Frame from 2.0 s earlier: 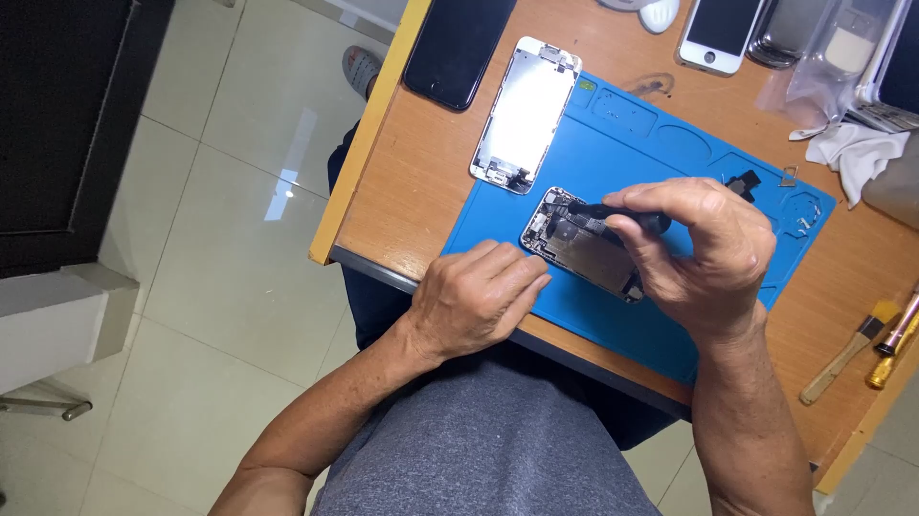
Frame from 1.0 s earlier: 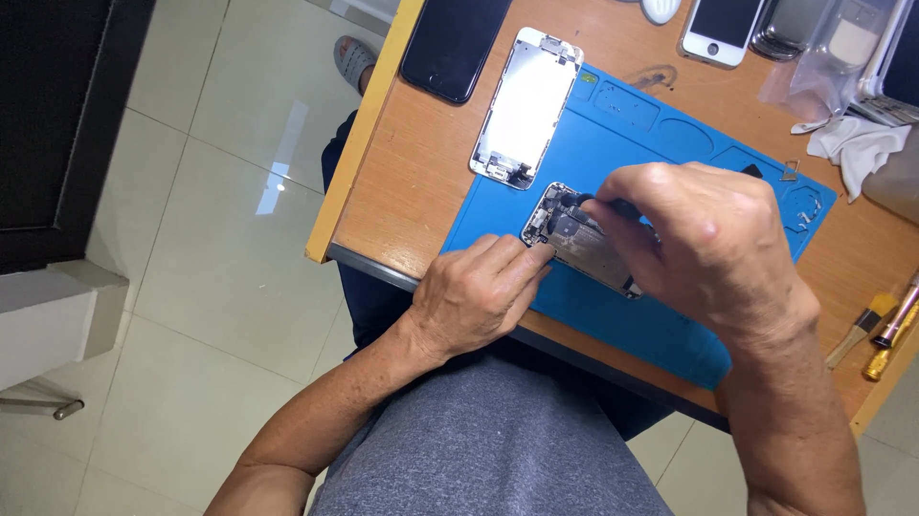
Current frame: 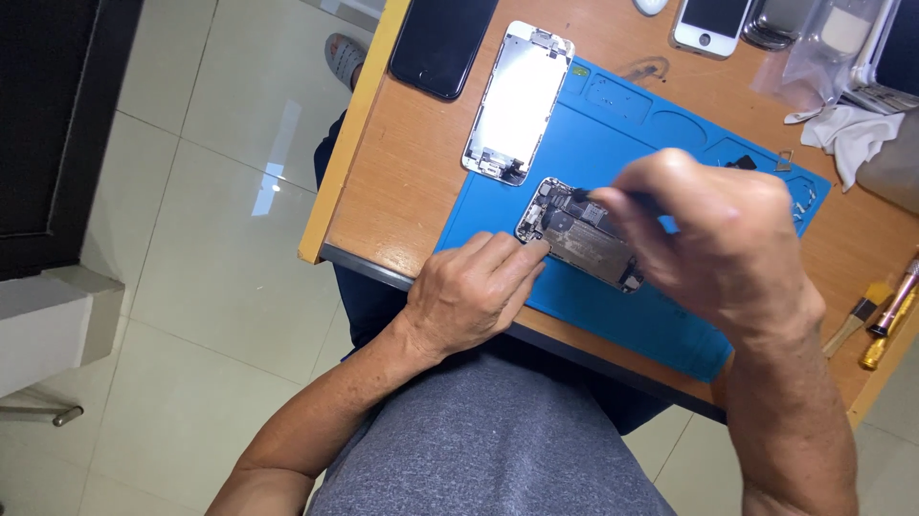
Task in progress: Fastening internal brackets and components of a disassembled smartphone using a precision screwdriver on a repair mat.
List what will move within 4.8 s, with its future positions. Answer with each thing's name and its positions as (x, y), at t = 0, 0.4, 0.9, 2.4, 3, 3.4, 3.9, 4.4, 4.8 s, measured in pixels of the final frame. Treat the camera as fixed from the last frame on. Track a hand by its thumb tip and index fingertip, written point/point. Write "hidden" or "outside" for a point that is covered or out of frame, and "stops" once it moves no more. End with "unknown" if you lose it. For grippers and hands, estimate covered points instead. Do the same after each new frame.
black precision screwdriver: (597, 198) (646, 220) (651, 222) (631, 222) (686, 218) (689, 222) (694, 234) stops
left hand: (538, 262)/(544, 247) (538, 260)/(546, 247) (539, 214)/(546, 190) (542, 216)/(539, 201) (562, 203)/(571, 196) (576, 203)/(585, 197) (570, 202)/(578, 207) (578, 210)/(580, 224) (579, 210)/(582, 224)
right hand: (598, 195)/(632, 192) (654, 216)/(664, 216) (656, 219)/(665, 218) (634, 223)/(645, 221) (711, 225)/(718, 216) (714, 232)/(722, 219) (721, 246)/(725, 229) (719, 250)/(727, 236) (716, 248)/(725, 237)

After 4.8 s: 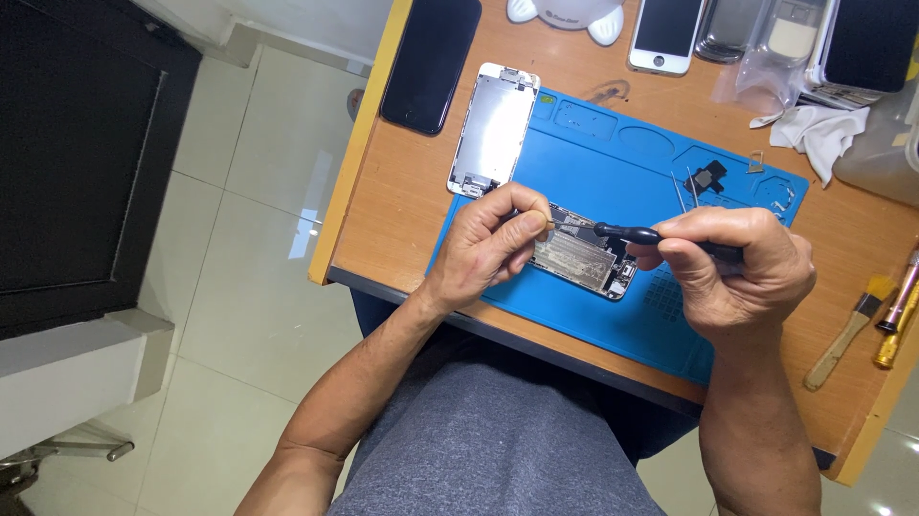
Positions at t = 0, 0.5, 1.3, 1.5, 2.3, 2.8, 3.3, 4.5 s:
black precision screwdriver: (646, 235) (646, 235) (648, 233) (639, 227) (571, 204) (573, 201) (566, 202) (546, 189)
left hand: (539, 217)/(544, 230) (540, 218)/(545, 231) (525, 211)/(545, 220) (508, 221)/(518, 226) (495, 232)/(510, 218) (505, 232)/(517, 201) stops
right hand: (664, 241)/(676, 232) (662, 243)/(676, 231) (664, 243)/(676, 228) (651, 240)/(663, 223) (572, 210)/(584, 203) (576, 210)/(589, 201) (567, 209)/(579, 204) (535, 187)/(573, 181)

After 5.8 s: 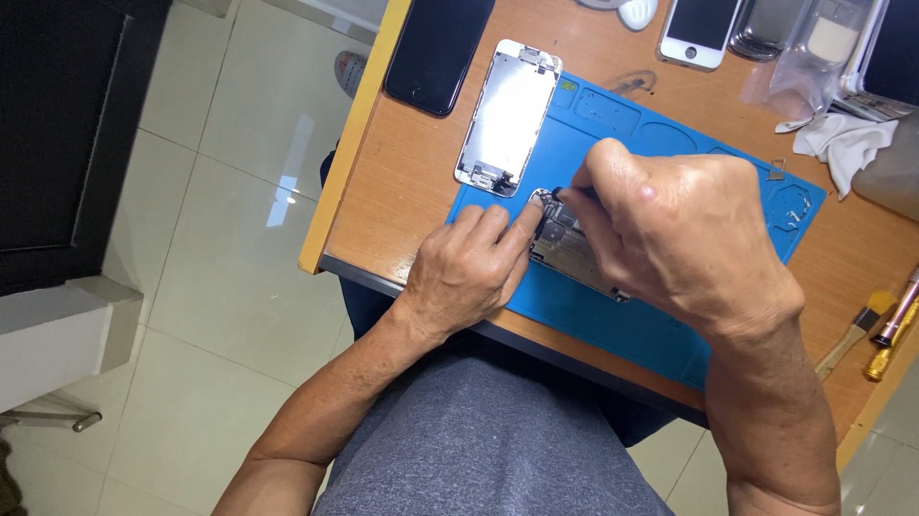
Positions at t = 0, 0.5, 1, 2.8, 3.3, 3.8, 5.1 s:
black precision screwdriver: (573, 192) (573, 190) (573, 189) (720, 199) (717, 198) (725, 188) (722, 190)
right hand: (566, 186)/(609, 195) (569, 187)/(609, 191) (572, 185)/(610, 191) (730, 180)/(734, 182) (724, 188)/(731, 185) (736, 174)/(746, 162) (737, 174)/(733, 158)

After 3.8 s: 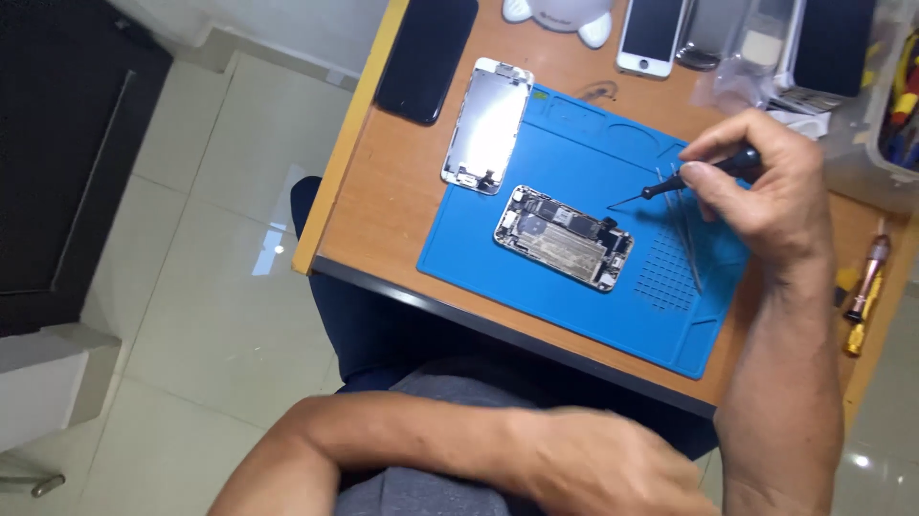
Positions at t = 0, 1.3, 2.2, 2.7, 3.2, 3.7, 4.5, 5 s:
left hand: (659, 504)/(653, 504) (560, 222)/(533, 231) (543, 109)/(555, 113) (533, 111)/(556, 101) (528, 107)/(552, 103) (538, 116)/(558, 113) (534, 113)/(554, 115) (555, 127)/(584, 120)

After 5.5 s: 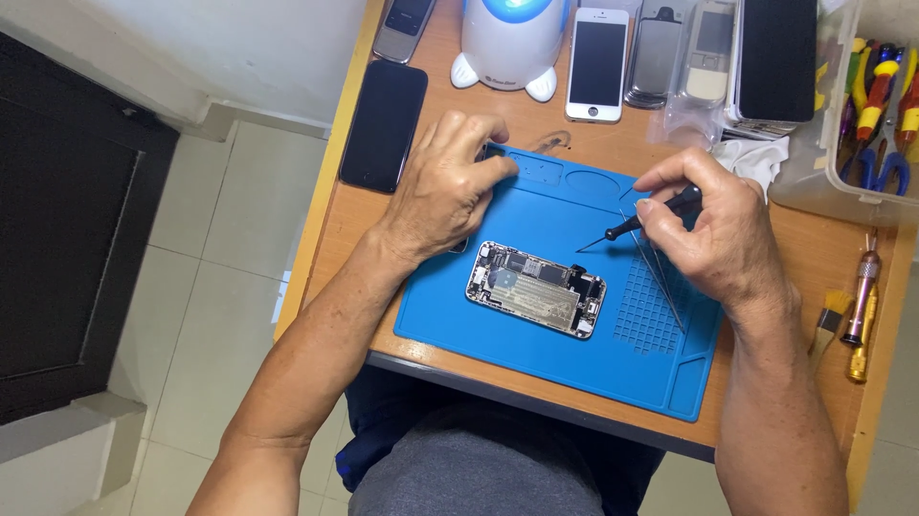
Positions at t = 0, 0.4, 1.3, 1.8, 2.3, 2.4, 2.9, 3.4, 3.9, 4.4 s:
black precision screwdriver: (638, 222) (638, 222) (594, 182) (606, 181) (611, 184) (611, 184) (604, 188) (600, 188) (618, 193) (612, 201)
left hand: (493, 162)/(506, 168) (497, 171)/(522, 171) (506, 152)/(518, 152) (507, 153)/(512, 162) (514, 160)/(527, 179) (513, 159)/(527, 178) (516, 160)/(522, 177) (515, 160)/(521, 173) (515, 160)/(520, 183) (519, 166)/(523, 191)
right hand: (645, 205)/(640, 190) (646, 205)/(641, 190) (604, 184)/(597, 175) (618, 184)/(613, 173) (625, 189)/(621, 175) (624, 189)/(621, 175) (618, 195)/(615, 179) (614, 199)/(612, 183) (636, 199)/(631, 188) (626, 207)/(623, 198)

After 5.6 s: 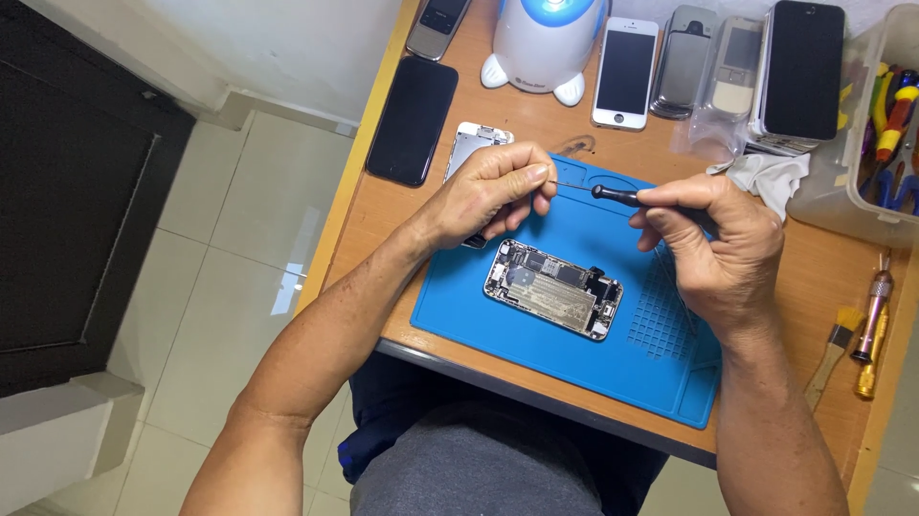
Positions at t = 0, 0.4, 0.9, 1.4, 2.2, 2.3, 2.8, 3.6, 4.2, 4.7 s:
black precision screwdriver: (635, 198) (627, 228) (553, 270) (547, 263) (543, 261) (542, 261) (517, 255) (518, 244) stops
left hand: (546, 168)/(550, 194) (538, 157)/(544, 175) (531, 149)/(529, 161) stops
right hand: (651, 202)/(645, 198) (641, 227)/(638, 226) (569, 266)/(562, 275) (563, 261)/(556, 268) (557, 261)/(554, 267) (557, 260)/(553, 267) (542, 245)/(540, 261) (525, 230)/(568, 244) (525, 236)/(564, 242) (527, 244)/(566, 241)

